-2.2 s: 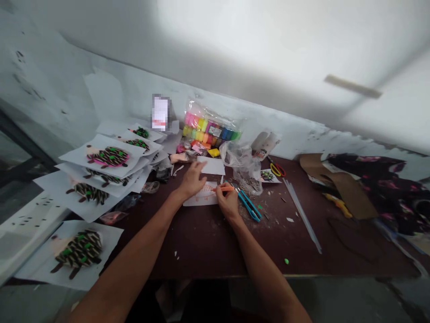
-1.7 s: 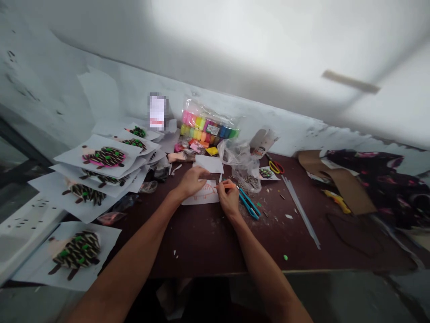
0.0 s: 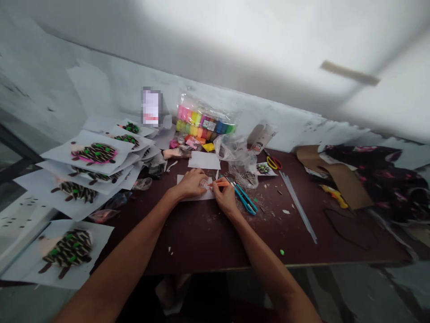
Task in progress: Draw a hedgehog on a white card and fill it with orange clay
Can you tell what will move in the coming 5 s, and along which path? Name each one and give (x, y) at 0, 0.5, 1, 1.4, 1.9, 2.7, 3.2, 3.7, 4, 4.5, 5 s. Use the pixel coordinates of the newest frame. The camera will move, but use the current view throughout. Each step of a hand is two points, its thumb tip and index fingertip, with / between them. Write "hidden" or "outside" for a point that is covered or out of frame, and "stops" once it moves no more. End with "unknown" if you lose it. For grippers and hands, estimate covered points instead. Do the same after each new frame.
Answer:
white card with orange hedgehog drawing: (196, 188) (196, 188) (196, 188) (196, 188) (196, 188) (204, 189) stops
left hand: (204, 189)/(208, 181) (204, 189)/(208, 181) (203, 189)/(208, 181) (200, 182)/(208, 177) (187, 178)/(189, 178) (197, 175)/(200, 178) (197, 186)/(201, 182) (196, 192)/(201, 183) stops

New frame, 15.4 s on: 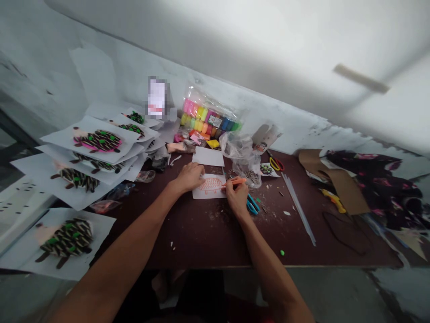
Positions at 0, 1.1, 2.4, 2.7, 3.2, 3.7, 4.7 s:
orange marker pen: (234, 182) (234, 183) (223, 184) (223, 184) (222, 185) (221, 184) (225, 184)
white card with orange hedgehog drawing: (209, 187) (198, 187) stops
left hand: (201, 178)/(203, 176) (190, 169)/(194, 173) (190, 169)/(196, 168) (198, 187)/(204, 179) stops
right hand: (229, 181)/(227, 185) (225, 180)/(223, 184) (215, 183)/(214, 187) (215, 182)/(213, 185) (214, 183)/(212, 187) (214, 183)/(212, 186) (218, 182)/(216, 186)

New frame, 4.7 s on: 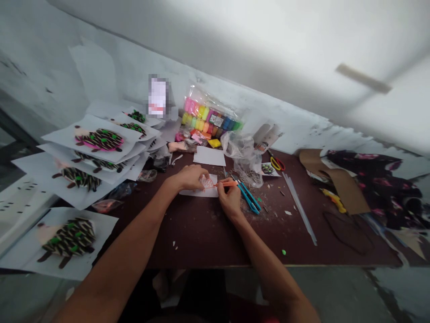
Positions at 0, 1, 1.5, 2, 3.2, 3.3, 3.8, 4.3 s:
orange marker pen: (227, 184) (225, 185) (226, 185) (221, 185) (222, 186) (221, 185) (218, 185) (222, 185)
left hand: (202, 188)/(207, 179) (202, 188)/(208, 179) (197, 178)/(205, 177) (197, 185)/(205, 179) stops
right hand: (220, 182)/(218, 186) (217, 183)/(215, 187) (218, 183)/(215, 185) (213, 184)/(212, 187) stops

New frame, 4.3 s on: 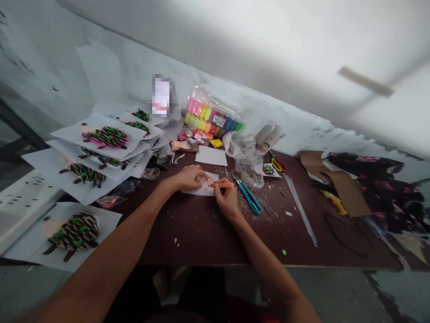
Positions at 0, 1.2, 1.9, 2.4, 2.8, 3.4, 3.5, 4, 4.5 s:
orange marker pen: (224, 185) (218, 185) (219, 185) (219, 183) (216, 185) stops
right hand: (214, 183)/(212, 187) (210, 184)/(208, 187) (210, 182)/(207, 184) (211, 182)/(209, 186) (207, 183)/(205, 185) stops

